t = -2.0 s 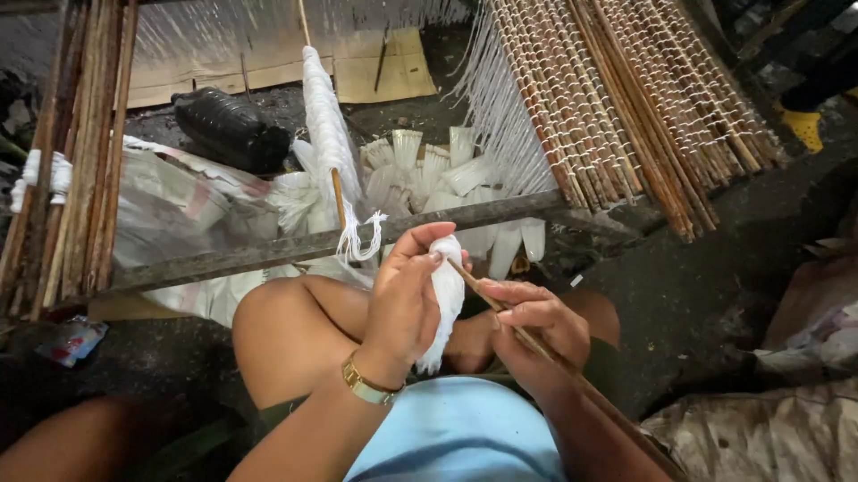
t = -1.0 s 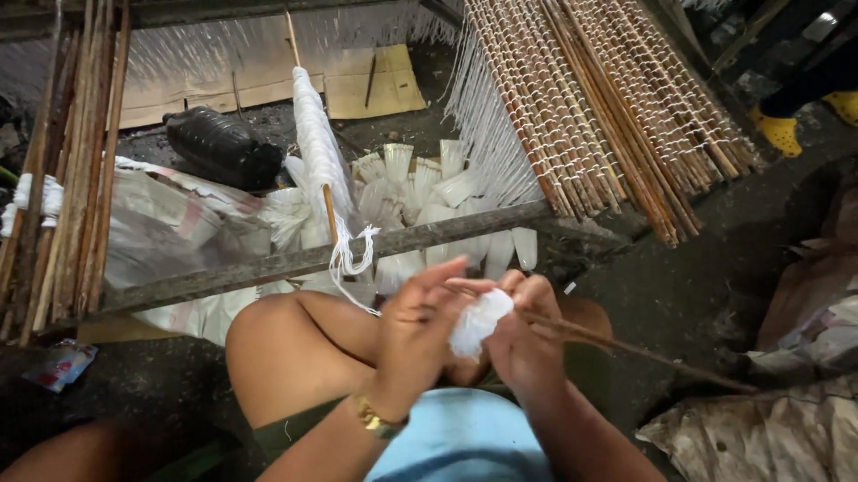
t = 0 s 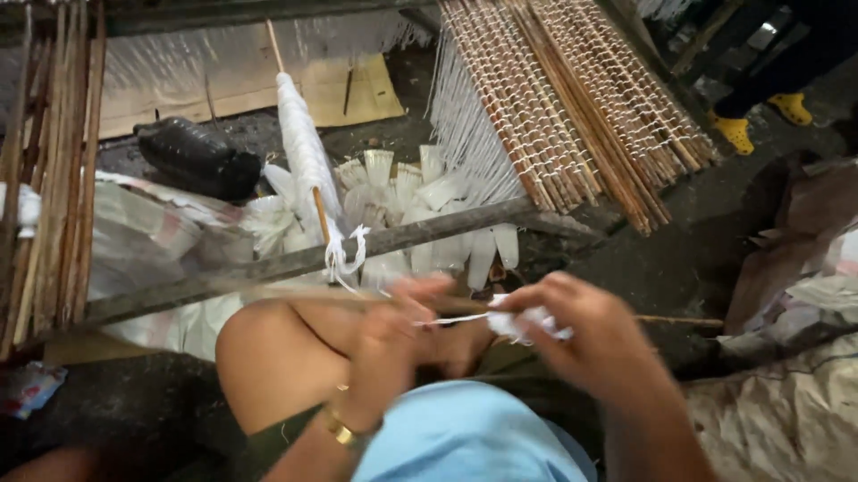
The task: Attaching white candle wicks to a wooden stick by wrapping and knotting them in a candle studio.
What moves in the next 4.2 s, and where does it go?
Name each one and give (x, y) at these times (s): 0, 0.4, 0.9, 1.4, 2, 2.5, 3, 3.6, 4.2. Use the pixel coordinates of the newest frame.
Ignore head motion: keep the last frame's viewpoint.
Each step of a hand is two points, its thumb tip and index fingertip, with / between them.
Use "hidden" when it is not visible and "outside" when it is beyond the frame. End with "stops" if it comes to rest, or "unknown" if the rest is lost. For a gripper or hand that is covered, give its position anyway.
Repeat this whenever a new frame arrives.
long wooden stick: (449, 305) (405, 270) (400, 252) (401, 261) (534, 293) (532, 299) (542, 287) (394, 276) (396, 267)
bundle of white wicks: (526, 323) (478, 312) (485, 316) (487, 311) (565, 319) (561, 325) (561, 313) (501, 322) (501, 317)
left hand: (429, 313)/(441, 326) (465, 310)/(478, 307) (468, 304)/(463, 284) (458, 308)/(455, 298) (283, 256)/(294, 245) (252, 265)/(269, 255) (290, 271)/(261, 236) (496, 319)/(505, 315) (482, 316)/(490, 311)
right hand: (516, 324)/(502, 312) (512, 301)/(508, 290) (525, 292)/(510, 283) (504, 295)/(503, 291) (598, 299)/(610, 299) (597, 308)/(606, 307) (589, 300)/(596, 298) (495, 312)/(530, 306) (511, 300)/(529, 304)

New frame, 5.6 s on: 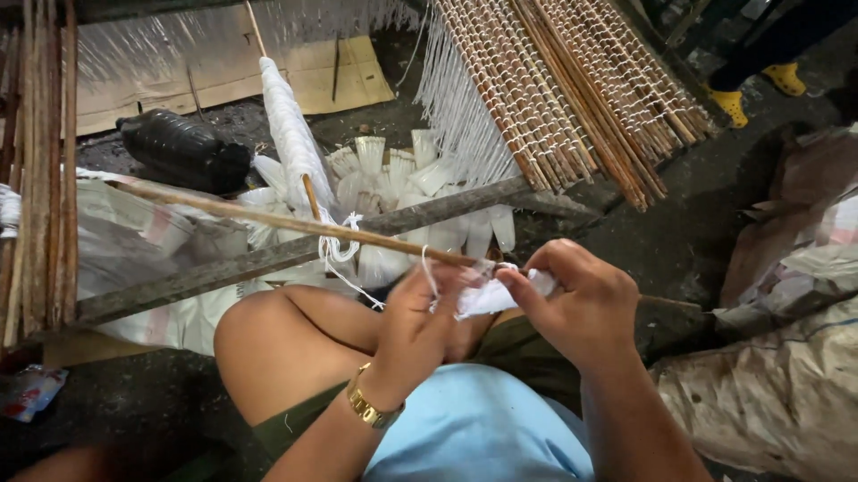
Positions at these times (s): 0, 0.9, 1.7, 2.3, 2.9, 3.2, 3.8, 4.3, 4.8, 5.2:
long wooden stick: (409, 248) (415, 244) (406, 243) (426, 243) (404, 232) (461, 236) (510, 216) (681, 61) (496, 142) (439, 163)
bundle of white wicks: (499, 292) (504, 288) (506, 289) (514, 288) (498, 288) (493, 283) (561, 277) (687, 221) (625, 218) (566, 254)
left hand: (462, 280)/(478, 284) (497, 301)/(474, 281) (475, 278)/(483, 277) (392, 251)/(420, 243) (392, 246)/(408, 270) (293, 225)/(312, 236) (289, 216)/(301, 228) (358, 272)/(357, 288) (617, 249)/(576, 188) (546, 230)/(558, 215)
right hand: (505, 268)/(526, 276) (535, 253)/(525, 266) (523, 266)/(523, 268) (543, 264)/(539, 262) (524, 264)/(521, 260) (531, 257)/(541, 254) (596, 236)/(604, 226) (735, 113)/(731, 99) (678, 189)/(650, 158) (599, 210)/(591, 187)

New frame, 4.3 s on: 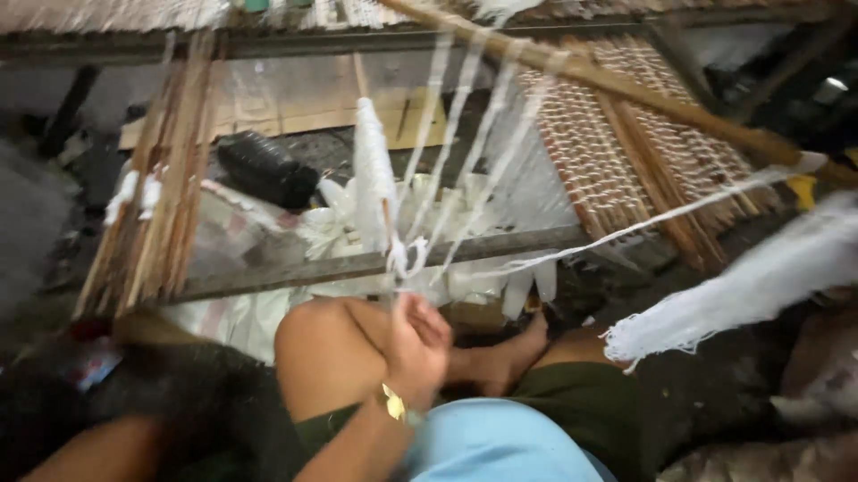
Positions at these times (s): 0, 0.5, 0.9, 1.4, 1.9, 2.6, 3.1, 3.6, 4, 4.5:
long wooden stick: (744, 137) (578, 186) (523, 199) (496, 222) (488, 225) (497, 220) (493, 231) (501, 227) (522, 232) (520, 233)
bundle of white wicks: (744, 284) (690, 263) (629, 291) (603, 297) (605, 303) (602, 297) (591, 309) (605, 301) (594, 309) (588, 310)
left hand: (413, 292)/(412, 306) (679, 291)/(647, 232) (611, 268)/(624, 256) (597, 244)/(603, 232) (598, 282)/(598, 269) (560, 278)/(542, 250) (564, 276)/(577, 271) (580, 284)/(588, 285) (506, 259)/(522, 250) (486, 242)/(497, 247)
right hand: (796, 188)/(793, 175) (742, 242)/(715, 215) (664, 255)/(656, 235) (620, 264)/(632, 233) (630, 265)/(628, 249) (635, 265)/(629, 260) (592, 282)/(616, 267) (642, 260)/(624, 257) (622, 272)/(602, 244) (622, 273)/(599, 244)

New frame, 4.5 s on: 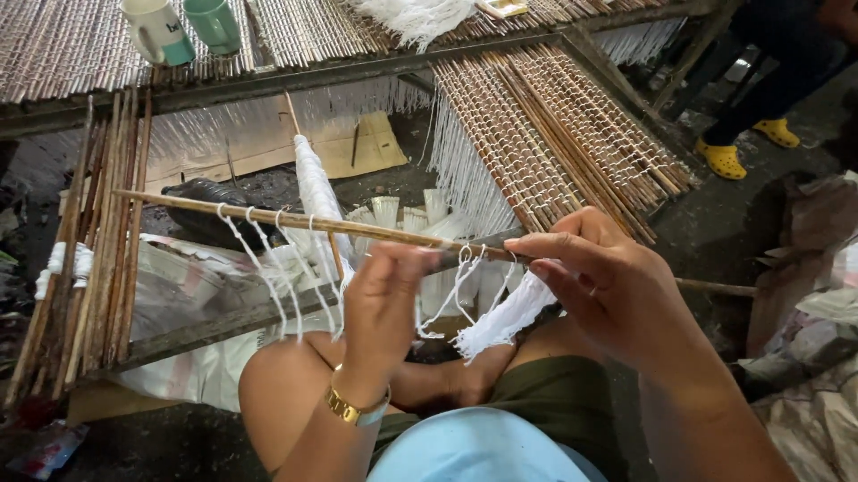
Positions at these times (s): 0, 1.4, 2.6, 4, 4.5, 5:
long wooden stick: (442, 245) (555, 188) (393, 217) (392, 225) (394, 222) (387, 228)
bundle of white wicks: (515, 308) (579, 279) (529, 290) (505, 302) (508, 297) (518, 299)
left hand: (417, 257)/(430, 260) (388, 327)/(396, 332) (510, 291)/(511, 282) (461, 260)/(474, 255) (479, 271)/(471, 248) (405, 256)/(408, 252)
right hand: (539, 268)/(515, 244) (606, 203)/(601, 182) (558, 259)/(541, 253) (528, 267)/(544, 258) (547, 241)/(534, 247) (533, 263)/(537, 257)

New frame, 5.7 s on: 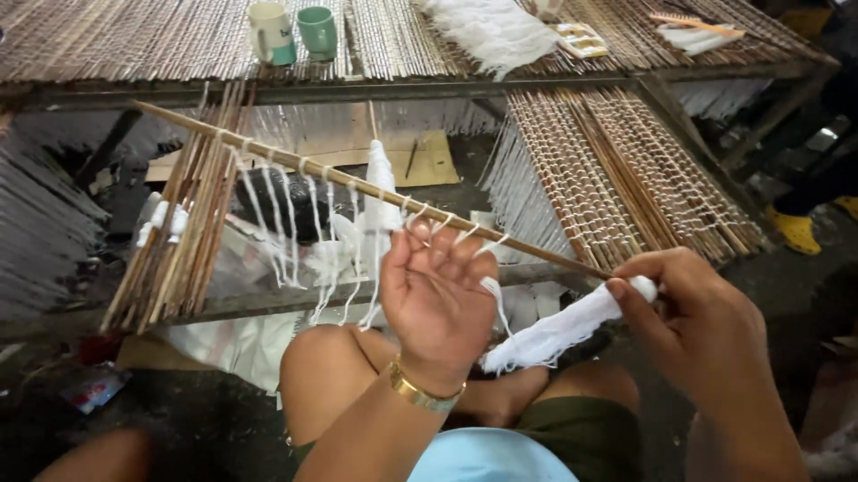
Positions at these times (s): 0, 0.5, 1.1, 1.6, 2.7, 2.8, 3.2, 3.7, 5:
long wooden stick: (476, 229) (579, 198) (478, 244) (464, 261) (448, 241) (450, 242) (457, 241) (461, 254) (443, 224)
bundle of white wicks: (566, 325) (638, 314) (578, 325) (572, 339) (573, 339) (577, 348) (580, 355) (569, 343) (565, 336)
left hand: (402, 232)/(422, 244) (406, 313)/(424, 337) (526, 263)/(552, 251) (559, 302)/(572, 297) (525, 291)/(535, 294) (523, 291)/(535, 288) (522, 289)/(530, 296) (530, 293)/(557, 308) (470, 264)/(484, 292)
right hand: (619, 285)/(623, 286) (706, 243)/(713, 237) (651, 295)/(624, 283) (611, 303)/(609, 300) (606, 308)/(613, 311) (610, 311)/(616, 315) (615, 316)/(624, 321) (604, 312)/(608, 314) (594, 307)/(574, 283)

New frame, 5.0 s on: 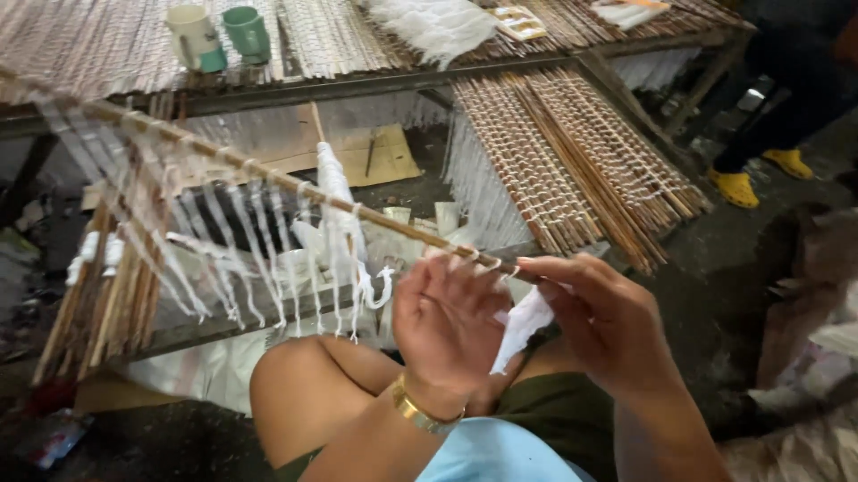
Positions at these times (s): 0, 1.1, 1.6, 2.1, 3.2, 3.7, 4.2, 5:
long wooden stick: (389, 224) (397, 223) (367, 219) (351, 218) (344, 196) (307, 213) (242, 278) (251, 239)
bundle of white wicks: (523, 321) (559, 292) (555, 303) (557, 308) (538, 310) (532, 319) (765, 225) (628, 184)
left hand: (424, 260)/(440, 288) (544, 302)/(546, 283) (533, 301)/(538, 290) (540, 307)/(543, 296) (507, 282)/(521, 272) (504, 278)/(519, 270) (317, 291)/(332, 284) (435, 281)/(452, 278)
right hand: (547, 289)/(526, 267) (598, 268)/(571, 267) (565, 275)/(554, 271) (577, 268)/(555, 276) (570, 274)/(560, 266) (543, 294)/(536, 283) outside (519, 297)/(490, 274)

